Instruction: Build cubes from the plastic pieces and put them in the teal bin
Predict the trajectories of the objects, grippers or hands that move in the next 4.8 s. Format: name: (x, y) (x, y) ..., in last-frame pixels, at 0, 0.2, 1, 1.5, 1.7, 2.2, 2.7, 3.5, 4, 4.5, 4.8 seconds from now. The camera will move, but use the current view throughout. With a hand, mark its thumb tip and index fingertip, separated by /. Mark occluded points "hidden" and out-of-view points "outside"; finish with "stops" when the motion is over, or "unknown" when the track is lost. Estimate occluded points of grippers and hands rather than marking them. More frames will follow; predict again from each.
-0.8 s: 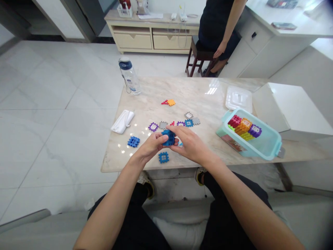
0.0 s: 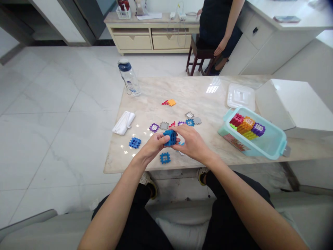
stack of teal-blue square pieces: (170, 138) (171, 138) (173, 138) (173, 138) (175, 136) (173, 135) (174, 137) (174, 132) (174, 133) stops
left hand: (171, 137)/(176, 139) (173, 137)/(177, 139) (176, 137)/(179, 140) (174, 137)/(179, 137) (174, 139)/(181, 138) (178, 139)/(179, 135) (177, 138)/(180, 134) (173, 130)/(180, 132) (173, 131)/(180, 132) (176, 133)/(181, 133) (177, 134)/(182, 134)
right hand: (172, 144)/(167, 132) (171, 144)/(167, 130) (170, 145)/(168, 132) (168, 146)/(168, 131) (169, 145)/(169, 130) (171, 143)/(168, 129) (171, 142)/(168, 131) (175, 140)/(174, 126) (176, 140)/(173, 128) stops

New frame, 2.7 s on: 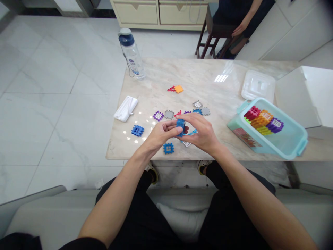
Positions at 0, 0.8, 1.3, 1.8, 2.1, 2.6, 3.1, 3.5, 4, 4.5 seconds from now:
stack of teal-blue square pieces: (181, 127) (181, 122) (181, 123) (182, 125) (183, 125) (183, 125) (183, 121) (169, 128) (150, 133) (151, 136)
left hand: (184, 129)/(187, 125) (180, 120)/(187, 122) (180, 120)/(187, 122) (183, 124)/(188, 124) (185, 124)/(189, 125) (185, 124)/(188, 125) (168, 115)/(175, 117) (102, 109)/(106, 112) (82, 114)/(91, 115) (86, 115)/(94, 117)
right hand: (177, 133)/(175, 120) (182, 131)/(181, 115) (182, 131)/(180, 117) (181, 133)/(180, 115) (180, 134)/(179, 118) (181, 132)/(180, 118) (180, 130)/(180, 116) (168, 135)/(166, 123) (151, 138)/(150, 131) (151, 140)/(150, 133)

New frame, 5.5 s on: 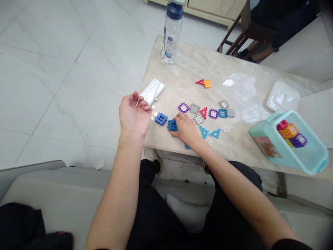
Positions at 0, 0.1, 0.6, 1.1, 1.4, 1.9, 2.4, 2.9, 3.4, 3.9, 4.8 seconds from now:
purple square piece with white center: (213, 114) (213, 114) (213, 114) (213, 114) (213, 114) (213, 114) (211, 115) (207, 114) (208, 109) (211, 117) (203, 125)
left hand: (135, 92)/(135, 94) (136, 93)/(136, 94) (141, 92)/(140, 95) (156, 91)/(154, 93) (180, 97)/(178, 97) (190, 98)/(187, 97) (153, 89)/(151, 89) (211, 107)/(204, 109) (220, 113)/(211, 108) (225, 117)/(214, 111) (225, 128)/(206, 119)
right hand: (172, 130)/(174, 123) (172, 131)/(174, 123) (173, 133)/(174, 123) (212, 121)/(211, 114) (222, 125)/(220, 118) (218, 120)/(217, 112) (214, 118)/(214, 118) (214, 114)/(207, 115) (215, 119)/(216, 107) (215, 125)/(214, 111) (207, 133)/(207, 120)

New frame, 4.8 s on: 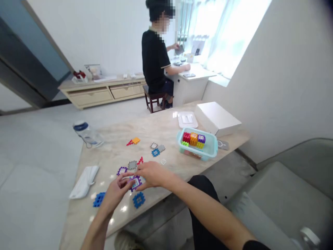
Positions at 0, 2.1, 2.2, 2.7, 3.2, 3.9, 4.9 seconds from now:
stack of dark blue square pieces: (99, 199) (99, 199) (99, 199) (99, 199) (99, 199) (99, 198) (134, 196)
purple square piece with white center: (135, 183) (202, 140) stops
left hand: (136, 181)/(133, 177) outside outside outside (105, 211)/(101, 201) (105, 199)/(98, 199) (136, 207)/(123, 196)
right hand: (135, 190)/(131, 179) (203, 142)/(204, 139) (203, 140)/(203, 138) (159, 167)/(156, 162) (170, 179)/(168, 174) (175, 197)/(172, 184) (161, 191)/(153, 176)

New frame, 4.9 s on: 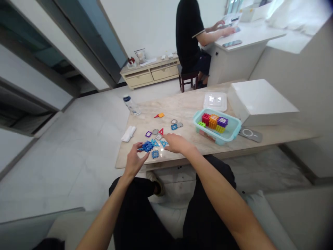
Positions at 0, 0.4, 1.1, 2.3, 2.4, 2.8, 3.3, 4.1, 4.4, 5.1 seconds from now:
stack of dark blue square pieces: (148, 147) (157, 155) (156, 175) (156, 157) (158, 157) (170, 135) (153, 135) (152, 138) stops
left hand: (147, 152)/(141, 144) (157, 160)/(154, 146) (155, 182)/(154, 169) (156, 162)/(157, 156) (157, 162)/(158, 156) (155, 133)/(159, 132) (152, 135)/(161, 135) (151, 140)/(161, 143) (148, 136)/(160, 139) (151, 137)/(159, 136)
right hand: (164, 149)/(162, 139) (163, 159)/(158, 150) (160, 178)/(155, 171) (159, 163)/(155, 156) (160, 163)/(156, 156) (167, 142)/(166, 134) (156, 139)/(150, 131) (154, 145)/(149, 135) (154, 144)/(149, 136) (151, 144)/(148, 134)

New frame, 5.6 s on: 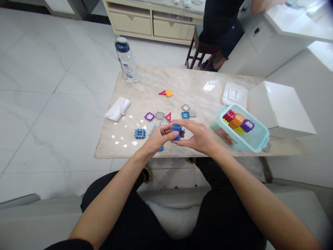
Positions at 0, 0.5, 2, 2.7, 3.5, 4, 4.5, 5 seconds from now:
stack of dark blue square pieces: (177, 132) (177, 132) (203, 137) (199, 139) stops
teal-blue square piece: (185, 115) (185, 115) (185, 115) (185, 115) (180, 117) (172, 110) (157, 120) (150, 130)
left hand: (179, 133)/(182, 129) (180, 133)/(183, 131) (156, 112)/(166, 123) (154, 112)/(159, 116) (148, 113)/(153, 117) (153, 116)/(155, 116) (156, 121)/(154, 120) (152, 122)/(149, 117)
right hand: (173, 142)/(171, 125) (174, 142)/(171, 126) (200, 142)/(200, 135) (190, 128)/(191, 119) (178, 120)/(179, 118) (176, 109)/(175, 109) (162, 127)/(162, 125) (154, 135)/(149, 125)

